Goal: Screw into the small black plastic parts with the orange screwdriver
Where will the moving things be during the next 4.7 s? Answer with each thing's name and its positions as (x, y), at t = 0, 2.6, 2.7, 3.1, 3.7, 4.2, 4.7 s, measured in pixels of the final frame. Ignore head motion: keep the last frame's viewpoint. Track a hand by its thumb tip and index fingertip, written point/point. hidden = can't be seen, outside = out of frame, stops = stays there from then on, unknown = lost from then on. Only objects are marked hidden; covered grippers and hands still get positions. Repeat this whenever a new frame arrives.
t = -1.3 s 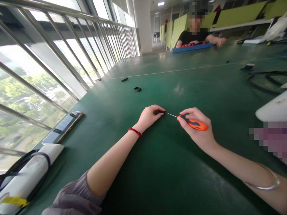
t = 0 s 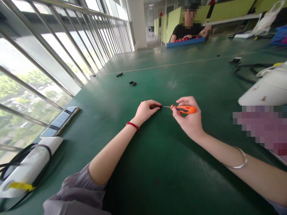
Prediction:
orange and black screwdriver: (181, 109) hidden hidden (188, 109) (185, 106) stops

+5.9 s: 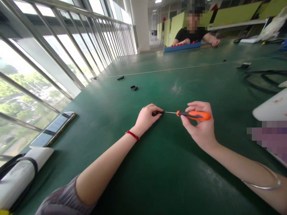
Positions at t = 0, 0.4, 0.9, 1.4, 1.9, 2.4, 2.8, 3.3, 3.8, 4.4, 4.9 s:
orange and black screwdriver: (191, 115) (191, 117) (191, 121) (189, 122) (189, 122) (188, 117) (188, 116) (190, 123) (190, 122) (189, 116) (190, 122)
right hand: (182, 116)/(188, 111) (182, 117)/(187, 112) (180, 118)/(184, 111) (178, 120)/(180, 115) (179, 120)/(181, 114) (179, 120)/(183, 111) (180, 118)/(183, 111) (180, 120)/(183, 109) (179, 119)/(180, 115) (180, 119)/(183, 114) (181, 118)/(184, 111)

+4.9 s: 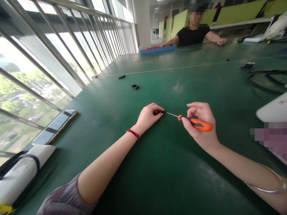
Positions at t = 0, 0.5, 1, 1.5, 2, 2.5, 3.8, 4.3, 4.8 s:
orange and black screwdriver: (192, 122) (192, 122) (191, 121) (191, 116) (191, 123) (191, 120) (186, 120) (186, 120) (190, 121)
left hand: (162, 114)/(165, 112) (162, 114)/(165, 112) (162, 114)/(165, 112) (162, 113)/(165, 112) (162, 113)/(165, 112) (163, 114)/(162, 106) (160, 111)/(161, 111) (160, 111)/(161, 111) (160, 112)/(160, 113)
right hand: (183, 118)/(186, 111) (181, 119)/(183, 115) (181, 119)/(184, 114) (183, 119)/(187, 112) (182, 120)/(182, 114) (182, 116)/(181, 118) (178, 120)/(176, 119) (179, 119)/(177, 119) (181, 120)/(179, 120)

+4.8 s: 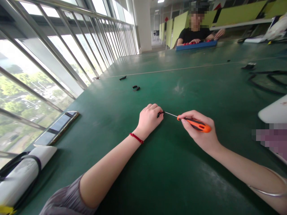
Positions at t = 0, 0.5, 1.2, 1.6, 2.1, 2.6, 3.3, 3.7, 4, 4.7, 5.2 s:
right hand: (183, 121)/(180, 122) (183, 121)/(181, 122) (180, 122)/(182, 119) (181, 122)/(184, 114) (182, 122)/(185, 114) (181, 123)/(183, 117) (179, 123)/(181, 118) (179, 123)/(181, 116) (180, 123)/(182, 115) (181, 123)/(184, 112) (181, 122)/(184, 117)

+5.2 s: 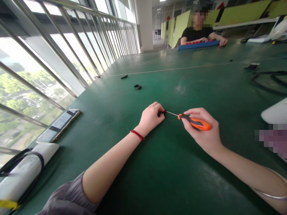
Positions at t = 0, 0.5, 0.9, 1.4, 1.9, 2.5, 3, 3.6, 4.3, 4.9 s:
orange and black screwdriver: (192, 121) (192, 123) (192, 123) (192, 119) (192, 123) (191, 119) (192, 123) (186, 117) stops
small black plastic part: (161, 113) (161, 113) (161, 112) (161, 112) (161, 113) (161, 113) (161, 112) (173, 117) (173, 117) (155, 108)
left hand: (161, 115)/(163, 114) (162, 115)/(163, 114) (162, 115)/(163, 114) (163, 114)/(163, 114) (162, 114)/(163, 114) (162, 114)/(163, 114) (162, 114)/(163, 114) (173, 119)/(175, 118) (175, 119)/(176, 118) (156, 109)/(157, 108)
right hand: (183, 121)/(186, 116) (183, 122)/(186, 113) (183, 121)/(184, 116) (184, 121)/(186, 115) (182, 122)/(184, 116) (184, 122)/(186, 115) (183, 122)/(183, 117) (179, 121)/(177, 116) stops

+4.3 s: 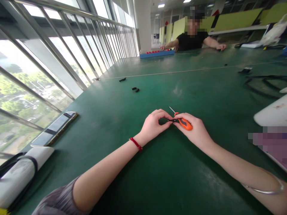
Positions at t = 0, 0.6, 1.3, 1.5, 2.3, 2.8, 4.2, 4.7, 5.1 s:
orange and black screwdriver: (181, 120) (182, 120) (179, 121) (178, 124) (176, 128) (178, 125) stops
small black plastic part: (170, 120) (152, 111) (152, 111) (152, 111) (152, 111) (152, 111) (80, 118) (80, 121) (78, 120)
small black plastic part: hidden hidden hidden (157, 121) (165, 128) (154, 120) hidden hidden hidden
left hand: (171, 122)/(172, 121) (153, 112)/(154, 111) (151, 115)/(151, 114) (156, 122)/(158, 121) (162, 130)/(163, 128) (152, 123)/(153, 122) (81, 122)/(79, 121) (81, 124)/(77, 123) (76, 124)/(74, 123)
right hand: (175, 124)/(174, 121) (177, 123)/(174, 119) (174, 125)/(172, 122) (171, 127)/(169, 123) (170, 131)/(166, 129) (171, 128)/(169, 125) stops

